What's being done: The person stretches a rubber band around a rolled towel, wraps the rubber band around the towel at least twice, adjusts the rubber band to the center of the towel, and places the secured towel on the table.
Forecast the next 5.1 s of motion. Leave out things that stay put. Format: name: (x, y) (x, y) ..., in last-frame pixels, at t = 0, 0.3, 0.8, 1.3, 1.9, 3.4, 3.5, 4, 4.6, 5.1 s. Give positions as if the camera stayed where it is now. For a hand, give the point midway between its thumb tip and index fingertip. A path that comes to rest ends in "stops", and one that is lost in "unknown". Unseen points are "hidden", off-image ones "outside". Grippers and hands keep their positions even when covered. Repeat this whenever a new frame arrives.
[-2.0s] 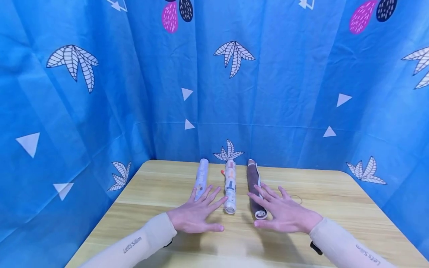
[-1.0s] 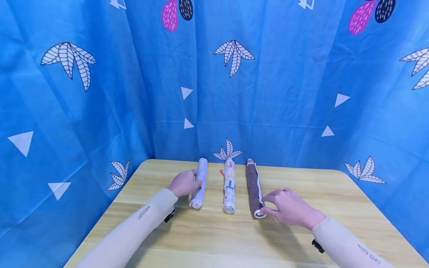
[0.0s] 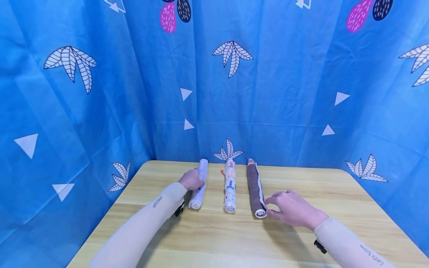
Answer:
lavender striped rolled towel: (202, 182) (201, 184) (201, 184) (200, 185) (197, 185) (203, 185) (203, 184) (206, 185) (206, 187) (207, 189)
left hand: (197, 179) (196, 179) (197, 178) (199, 182) (196, 184) (207, 183) (207, 183) (209, 184) (210, 187) (211, 188)
right hand: (263, 210) (263, 209) (263, 209) (263, 209) (263, 210) (265, 209) (266, 210) (270, 209) (276, 209) (276, 207)

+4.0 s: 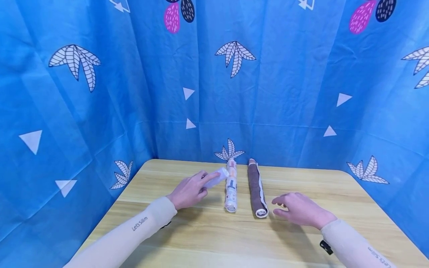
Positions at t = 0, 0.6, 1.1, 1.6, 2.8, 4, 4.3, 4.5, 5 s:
lavender striped rolled towel: (207, 184) (208, 185) (209, 188) (210, 188) (211, 190) (214, 193) stops
thin tan rubber band: hidden hidden (281, 206) (281, 206) (281, 204) (276, 203) (272, 202) (269, 202) (265, 200)
left hand: (210, 183) (212, 186) (213, 187) (213, 188) (215, 190) (218, 192) stops
right hand: (271, 208) (277, 209) (277, 207) (279, 207) (285, 208) (273, 200) (268, 199) (267, 201) (263, 197)

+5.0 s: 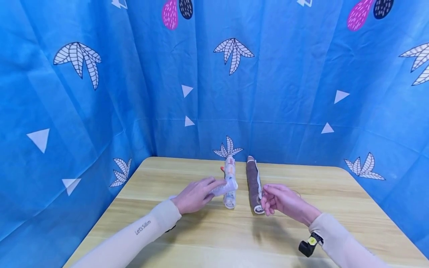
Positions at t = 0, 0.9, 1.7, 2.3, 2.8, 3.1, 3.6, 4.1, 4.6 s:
lavender striped rolled towel: (215, 192) (215, 193) (216, 193) (217, 195) (219, 197) (221, 198) (225, 202) (225, 202) (230, 200)
thin tan rubber band: (262, 197) (252, 201) (254, 198) (256, 197) (254, 200) (253, 200) (248, 198) (243, 196) (237, 196)
left hand: (219, 190) (218, 192) (218, 193) (220, 194) (223, 195) (225, 196) (229, 199) (229, 201) (235, 199)
right hand: (260, 194) (251, 199) (250, 191) (250, 196) (247, 201) (245, 200) (240, 199) (236, 198) (230, 199)

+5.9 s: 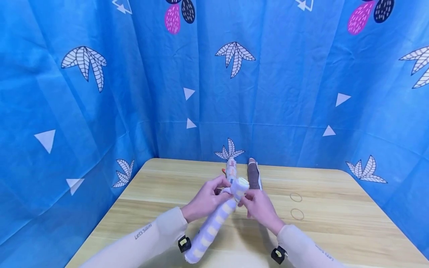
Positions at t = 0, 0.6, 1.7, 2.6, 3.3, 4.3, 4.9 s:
lavender striped rolled towel: (217, 219) (217, 225) (215, 223) (210, 229) (238, 202) (227, 200) (231, 201)
left hand: (230, 192) (229, 194) (232, 202) (238, 203) (232, 210) (231, 202) (236, 202)
right hand: (237, 197) (246, 181) (235, 203) (241, 194) (242, 194) (236, 197) (238, 193)

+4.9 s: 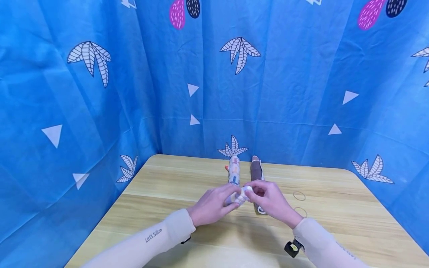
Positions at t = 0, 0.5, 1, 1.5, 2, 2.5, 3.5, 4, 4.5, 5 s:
lavender striped rolled towel: (234, 199) (237, 200) (243, 197) (229, 199) (232, 199) (240, 198) (243, 197) (238, 201) (231, 199) (233, 198)

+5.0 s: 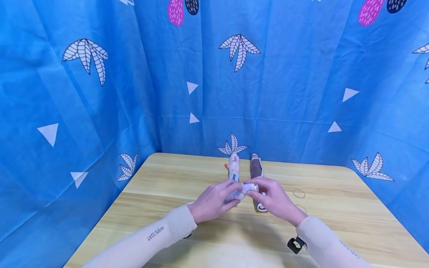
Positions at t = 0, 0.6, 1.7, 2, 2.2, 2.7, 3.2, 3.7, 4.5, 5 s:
lavender striped rolled towel: (233, 197) (214, 196) (230, 195) (218, 209) (220, 208) (236, 197) (242, 196) (241, 193) (229, 195) (232, 197)
right hand: (242, 189) (243, 190) (241, 187) (241, 196) (243, 196) (246, 191) (247, 191) (250, 185) (246, 192) (249, 190)

